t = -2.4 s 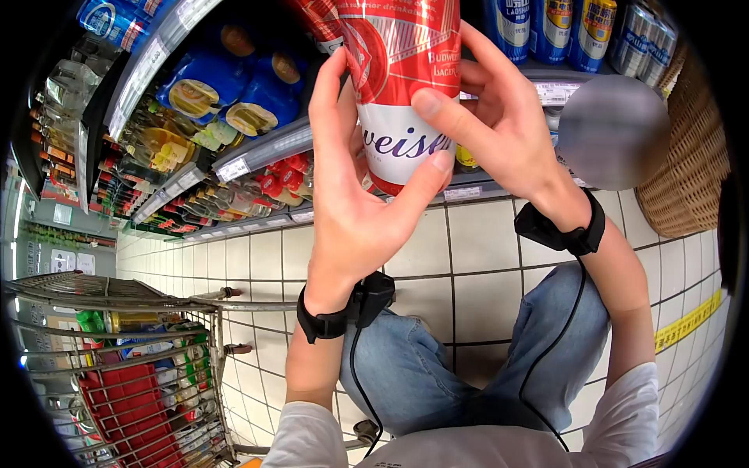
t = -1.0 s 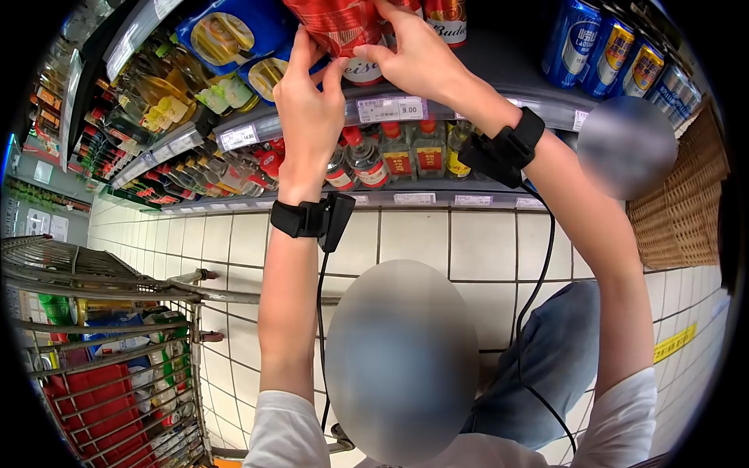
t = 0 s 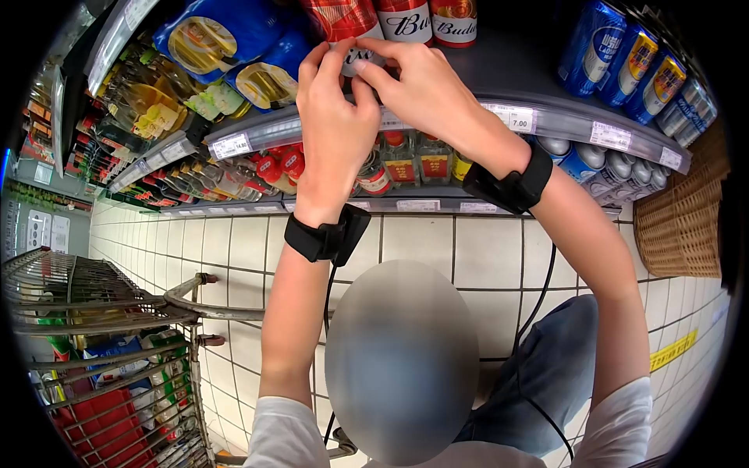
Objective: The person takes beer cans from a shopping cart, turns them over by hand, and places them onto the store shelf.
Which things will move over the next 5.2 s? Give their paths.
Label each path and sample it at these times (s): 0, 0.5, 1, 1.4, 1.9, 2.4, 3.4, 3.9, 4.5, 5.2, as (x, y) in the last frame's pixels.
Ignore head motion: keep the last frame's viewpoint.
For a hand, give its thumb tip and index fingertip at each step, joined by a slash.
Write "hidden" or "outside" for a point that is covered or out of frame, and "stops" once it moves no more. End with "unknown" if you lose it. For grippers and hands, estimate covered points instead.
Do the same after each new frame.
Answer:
tall red Budweiser can: (349, 23) (349, 19) (350, 18) (364, 19) hidden hidden hidden hidden hidden hidden
left hand: (355, 77)/(353, 44) (359, 56)/(351, 27) (358, 57)/(352, 30) (395, 40)/(394, 35) (345, 23)/(352, 80) unknown
right hand: (365, 66)/(365, 49) (357, 53)/(363, 35) (371, 44)/(372, 33) (423, 38)/(413, 35) (357, 27)/(360, 74) unknown

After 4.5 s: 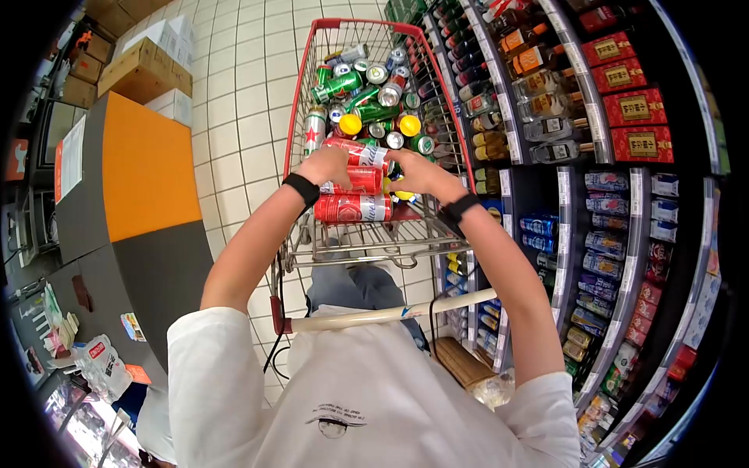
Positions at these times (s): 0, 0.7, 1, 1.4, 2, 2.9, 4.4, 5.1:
tall red Budweiser can: (353, 179) (348, 180) (359, 169) (402, 182) (540, 236) (621, 341) (648, 361) (596, 358)
left hand: (344, 190)/(339, 166) (344, 198)/(349, 165) (355, 194)/(358, 155) (403, 216)/(405, 157) (441, 256)/(418, 121) (588, 373)/(680, 338) (592, 396)/(675, 303) (581, 406)/(636, 346)
right hand: (388, 190)/(387, 159) (372, 198)/(364, 164) (380, 190)/(373, 152) (421, 210)/(414, 157) (566, 303)/(614, 216) (551, 330)/(657, 245) (622, 402)/(677, 305) (549, 379)/(586, 328)

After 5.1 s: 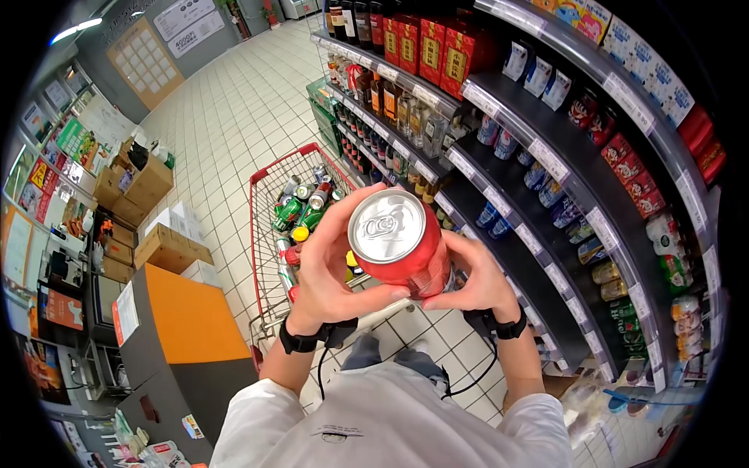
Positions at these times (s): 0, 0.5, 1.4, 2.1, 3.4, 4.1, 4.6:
tall red Budweiser can: (404, 243) (413, 256) (511, 410) (567, 373) (477, 297) (482, 263) (484, 260)
left hand: (405, 299)/(378, 186) (412, 296)/(407, 237) (483, 399)/(510, 336) (525, 377)/(551, 343) (470, 293)/(477, 279) (474, 263)/(473, 251) (476, 262)/(473, 252)
right hand: (422, 309)/(419, 234) (410, 306)/(431, 243) (470, 407)/(506, 361) (517, 376)/(540, 352) (481, 297)/(491, 288) (474, 267)/(488, 259) (475, 263)/(491, 256)

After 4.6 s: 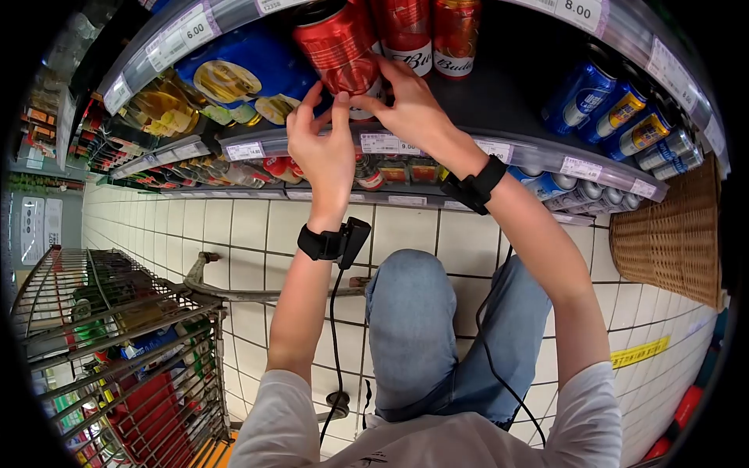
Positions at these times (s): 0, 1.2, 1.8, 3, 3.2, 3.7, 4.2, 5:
tall red Budweiser can: (342, 56) (352, 58) (348, 55) (411, 30) (411, 30) (411, 30) hidden hidden
left hand: (347, 96)/(321, 89) (368, 115)/(328, 85) (366, 119)/(331, 88) (390, 140)/(356, 115) (419, 145)/(436, 169) unknown
right hand: (354, 102)/(375, 51) (376, 105)/(396, 70) (370, 103)/(399, 58) (414, 115)/(417, 108) (483, 173)/(482, 165) unknown

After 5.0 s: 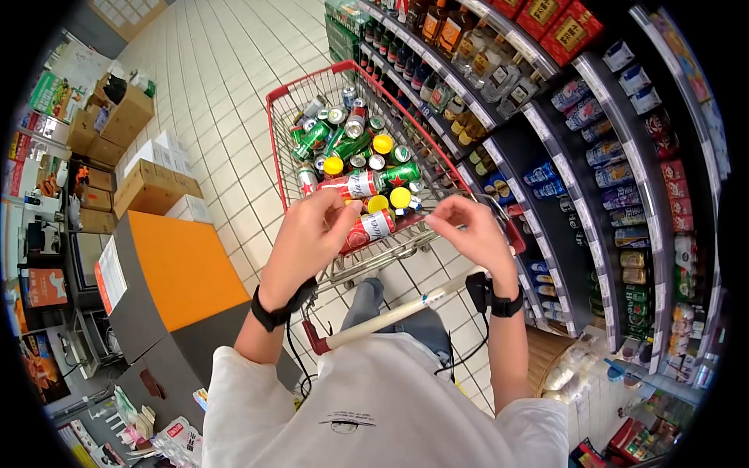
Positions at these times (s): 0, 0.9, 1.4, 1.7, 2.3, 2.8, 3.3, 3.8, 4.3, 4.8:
tall red Budweiser can: (366, 230) (359, 231) (363, 232) (366, 213) (372, 99) (493, 143) (545, 159) (571, 160) (558, 123) (520, 125)
left hand: (347, 206)/(338, 224) (358, 243)/(343, 229) (359, 248)/(353, 232) (361, 230)/(353, 213) (367, 149)/(347, 86) (451, 165)/(448, 85) (494, 178)/(488, 97) (504, 186)/(483, 91) (475, 191)/(419, 46) (567, 252)/outside
right hand: (436, 216)/(443, 220) (389, 232)/(383, 214) (390, 233)/(383, 212) (392, 210)/(380, 190) (373, 141)/(371, 37) (469, 212)/(512, 44) (522, 231)/(599, 71) (574, 274)/(649, 74) (610, 211)/(663, 87) (519, 222)/(533, 116)

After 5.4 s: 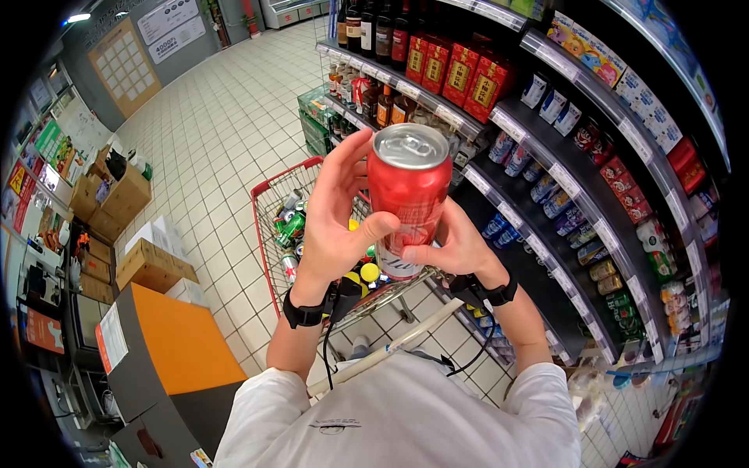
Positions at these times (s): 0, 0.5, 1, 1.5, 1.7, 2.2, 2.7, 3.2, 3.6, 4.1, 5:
tall red Budweiser can: (406, 199) (375, 206) (383, 231) (500, 330) (539, 375) (567, 410) (588, 395) (609, 314) (595, 304) (548, 330) (495, 327)
left hand: (404, 226)/(359, 129) (377, 234)/(354, 173) (369, 275)/(356, 195) (467, 347)/(500, 287) (511, 383)/(551, 337) (544, 419)/(584, 385) (571, 413)/(606, 375) (594, 330)/(612, 289) (587, 315)/(600, 282) (539, 336)/(554, 314) (490, 326)/(499, 314)
right hand: (402, 258)/(399, 181) (372, 260)/(368, 196) (360, 273)/(381, 210) (465, 349)/(511, 286) (508, 387)/(556, 333) (540, 419)/(585, 379) (563, 406)/(602, 369) (587, 328)/(612, 294) (573, 314)/(588, 296) (530, 334)/(549, 320) (488, 326)/(503, 314)

